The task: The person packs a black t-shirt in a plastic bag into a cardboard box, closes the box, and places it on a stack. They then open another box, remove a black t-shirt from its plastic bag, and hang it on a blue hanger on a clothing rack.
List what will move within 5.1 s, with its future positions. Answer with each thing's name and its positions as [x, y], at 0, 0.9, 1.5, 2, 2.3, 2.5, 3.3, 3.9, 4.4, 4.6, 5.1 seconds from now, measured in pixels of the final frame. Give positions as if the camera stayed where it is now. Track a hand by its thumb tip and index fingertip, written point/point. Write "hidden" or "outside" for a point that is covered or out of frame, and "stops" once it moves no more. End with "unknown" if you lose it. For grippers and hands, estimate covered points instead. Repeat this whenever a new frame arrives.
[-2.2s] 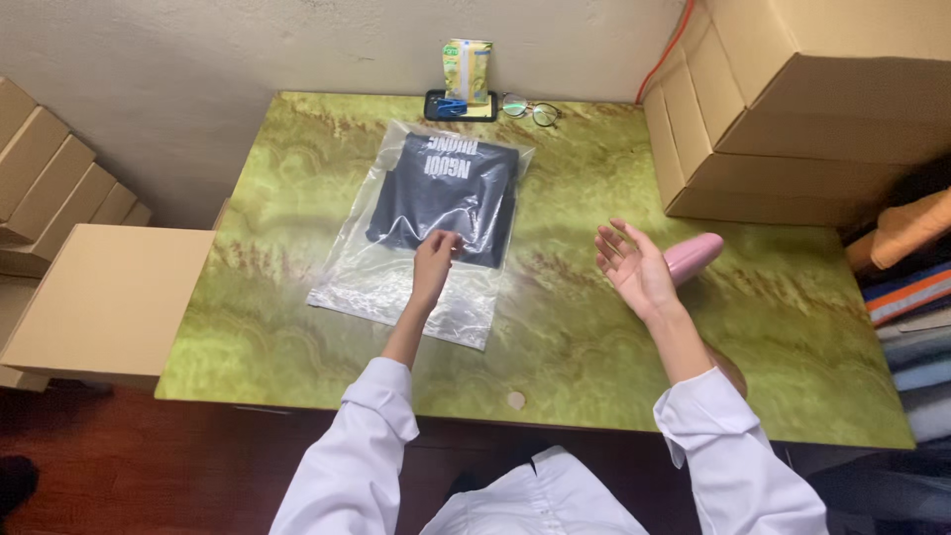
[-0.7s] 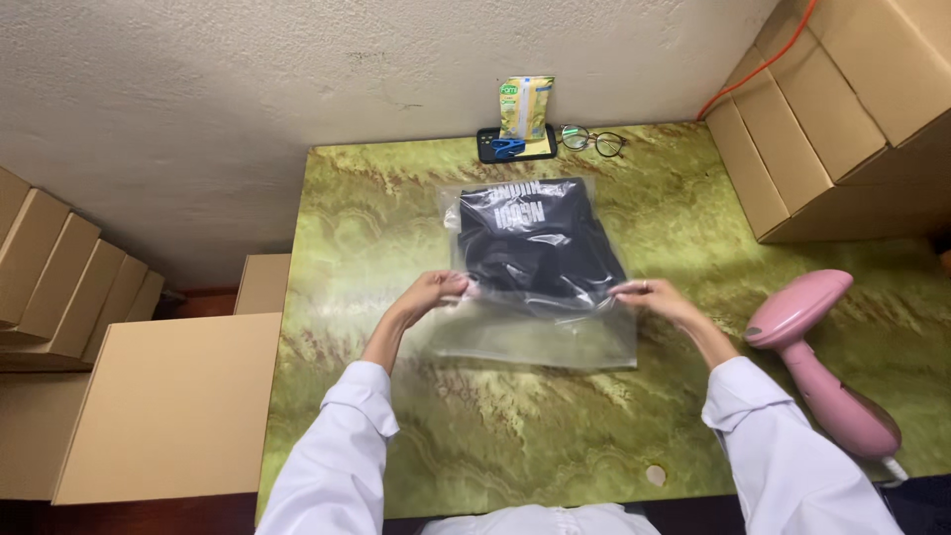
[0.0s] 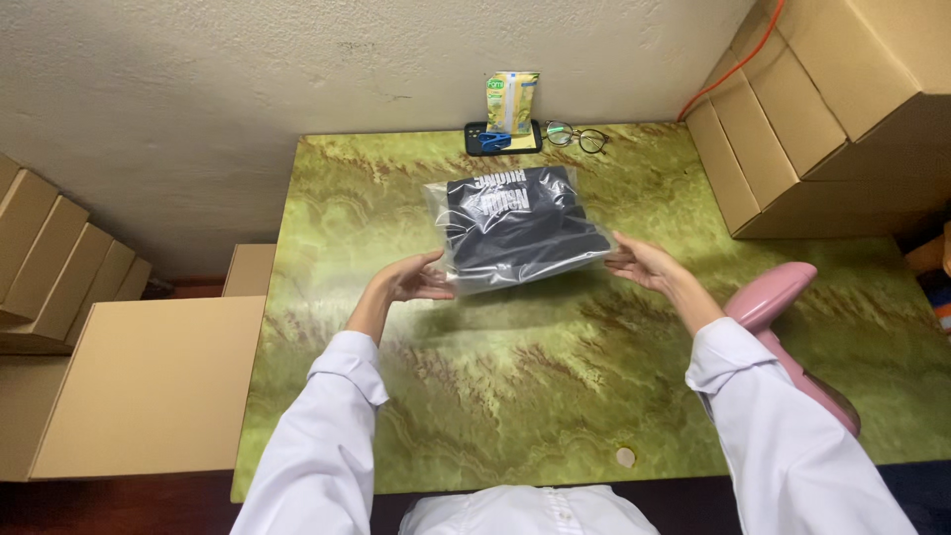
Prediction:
black t-shirt in clear plastic bag: [520, 229] [507, 254] [507, 240] stops
brown cardboard mailer box: [250, 270] [250, 270] [250, 270] [250, 270] [250, 270] [250, 270] [250, 270] [314, 297] [296, 288] [269, 276] [164, 230]
left hand: [445, 249]/[448, 280] [451, 291]/[417, 296] [374, 295]/[374, 292] [23, 407]/[39, 400] outside outside/[12, 310] [168, 254]/[175, 258] [253, 295]/[253, 296] [236, 286]/[240, 282] [215, 267]/[220, 265] [94, 226]/[103, 221]
right hand: [614, 231]/[614, 250] [583, 279]/[602, 275] [542, 274]/[534, 270] [246, 341]/[241, 333] [170, 325]/[169, 317] [156, 291]/[156, 285] [202, 251]/[215, 248] [238, 256]/[252, 256] [249, 258]/[260, 259] [248, 265]/[259, 266] [204, 236]/[238, 233]

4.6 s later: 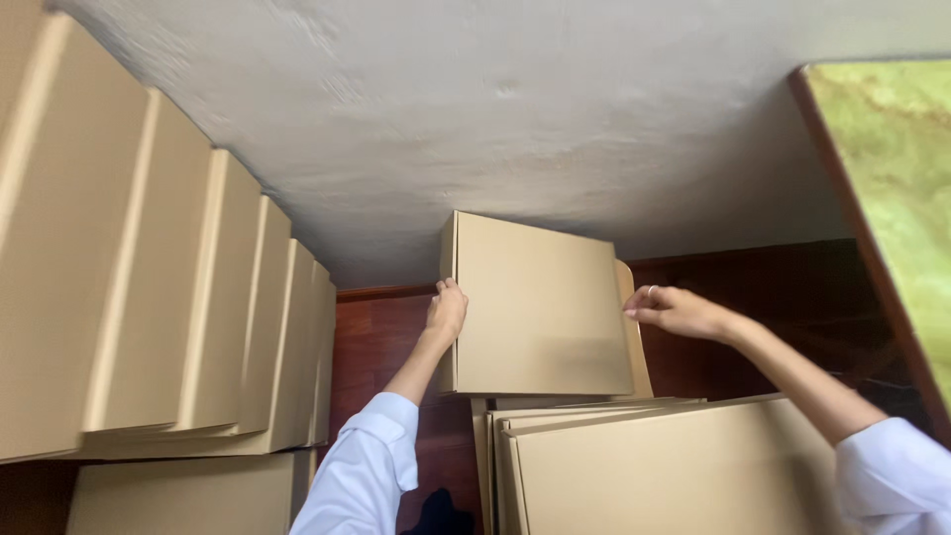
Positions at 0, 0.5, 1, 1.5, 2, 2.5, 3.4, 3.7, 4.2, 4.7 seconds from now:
brown cardboard mailer box: [538, 308] [489, 266] [432, 275] outside outside outside outside outside outside outside
left hand: [456, 299]/[455, 293] [359, 266]/[360, 253] [160, 293]/[158, 306] outside outside outside outside outside outside outside
right hand: [631, 318]/[627, 315] [610, 282]/[629, 265] [850, 475]/[779, 362] unknown

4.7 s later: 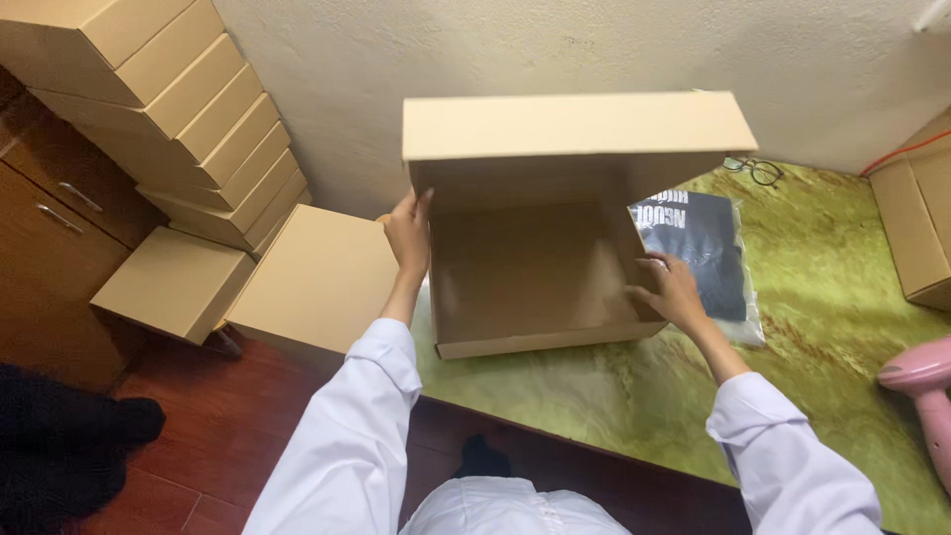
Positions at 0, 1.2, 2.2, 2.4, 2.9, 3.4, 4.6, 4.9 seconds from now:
black t-shirt in clear plastic bag: [698, 253] [698, 253] [715, 245] [783, 238] [793, 251] [620, 330] [590, 312] [606, 311]
brown cardboard mailer box: [542, 260] [538, 267] [523, 268] [526, 269] [564, 289] [617, 304] [596, 307] [596, 307]
left hand: [430, 193]/[423, 184] [490, 198]/[485, 188] [629, 267]/[614, 247] [632, 267]/[616, 250] [626, 284]/[619, 275] [497, 289]/[500, 282] [517, 333]/[508, 320] [590, 304]/[574, 279]
right hand: [628, 291]/[636, 261] [684, 262]/[690, 264] [715, 267]/[715, 266] [792, 236]/[786, 233] [808, 203]/[798, 187] [656, 315]/[648, 305] [645, 346]/[649, 297] [612, 324]/[603, 284]

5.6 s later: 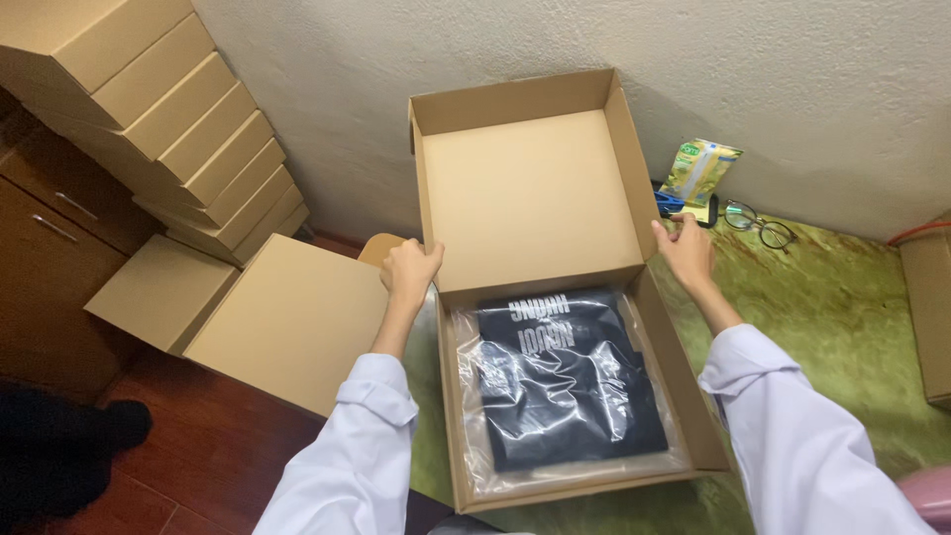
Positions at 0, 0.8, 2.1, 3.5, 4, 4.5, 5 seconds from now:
brown cardboard mailer box: [565, 379] [567, 383] [567, 397] [563, 303] [565, 307] stops
left hand: [438, 249]/[423, 260] [439, 284]/[432, 265] [475, 349]/[470, 327] [456, 344]/[446, 341] [462, 351]/[452, 353] [462, 354]/[446, 355] [463, 351]/[444, 348]
right hand: [654, 227]/[673, 223] [670, 280]/[672, 282] [689, 407]/[689, 379] [666, 403]/[669, 404] [673, 406]/[663, 399] [676, 410]/[676, 401] [673, 411]/[682, 399]

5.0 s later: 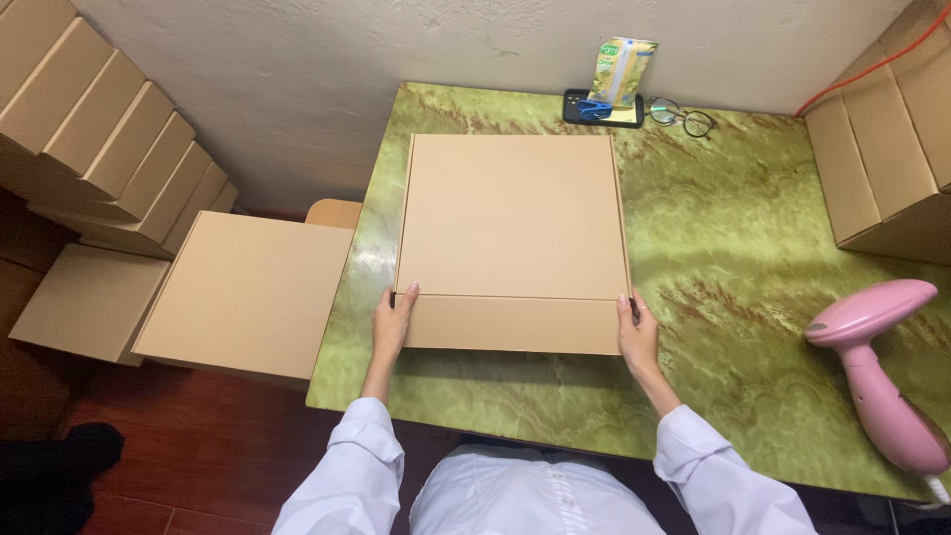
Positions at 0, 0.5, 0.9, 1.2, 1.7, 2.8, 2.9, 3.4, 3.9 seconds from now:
brown cardboard mailer box: [514, 226] [513, 227] [510, 223] [509, 214] [512, 213] outside outside outside outside
left hand: [419, 284]/[402, 288] [418, 286]/[401, 289] [423, 302]/[395, 268] [425, 313]/[405, 270] [386, 251]/[394, 266] [730, 154]/[743, 156] [828, 137]/[832, 142] outside outside
right hand: [623, 301]/[631, 291] [623, 300]/[632, 292] [603, 313]/[631, 271] [605, 319]/[609, 277] [621, 281]/[634, 287] outside outside outside outside

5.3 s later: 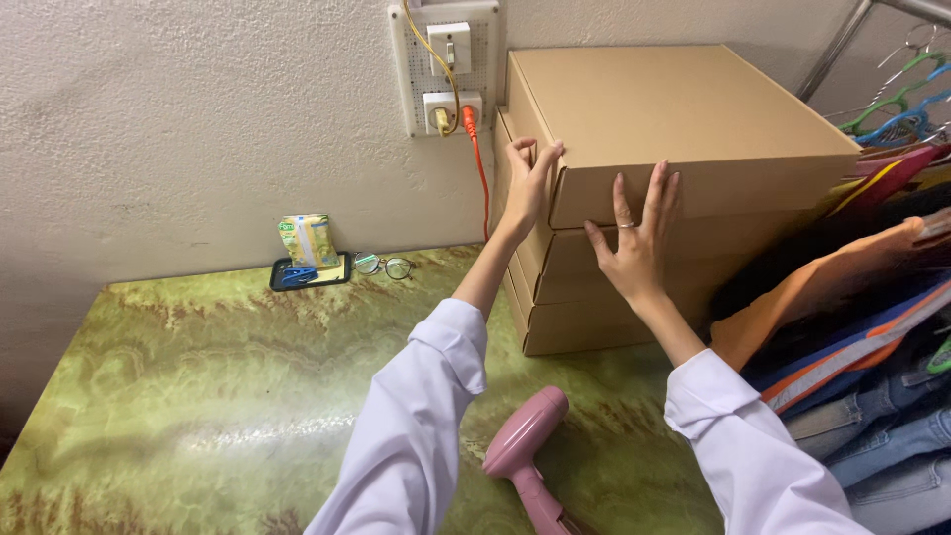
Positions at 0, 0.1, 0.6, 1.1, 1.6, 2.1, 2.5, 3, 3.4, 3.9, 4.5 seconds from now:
brown cardboard mailer box: [669, 119] [670, 117] [648, 119] [648, 119] hidden hidden hidden hidden hidden hidden hidden
brown cardboard mailer box: outside outside outside outside outside outside outside outside outside outside [143, 525]
left hand: [561, 146]/[535, 143] [558, 153]/[536, 149] [453, 313]/[459, 309] [124, 484]/[138, 477] outside outside outside outside outside outside outside
right hand: [588, 224]/[618, 177] [588, 234]/[612, 186] [479, 343]/[473, 327] [243, 449]/[238, 443] outside outside outside outside outside outside [248, 534]/[276, 521]

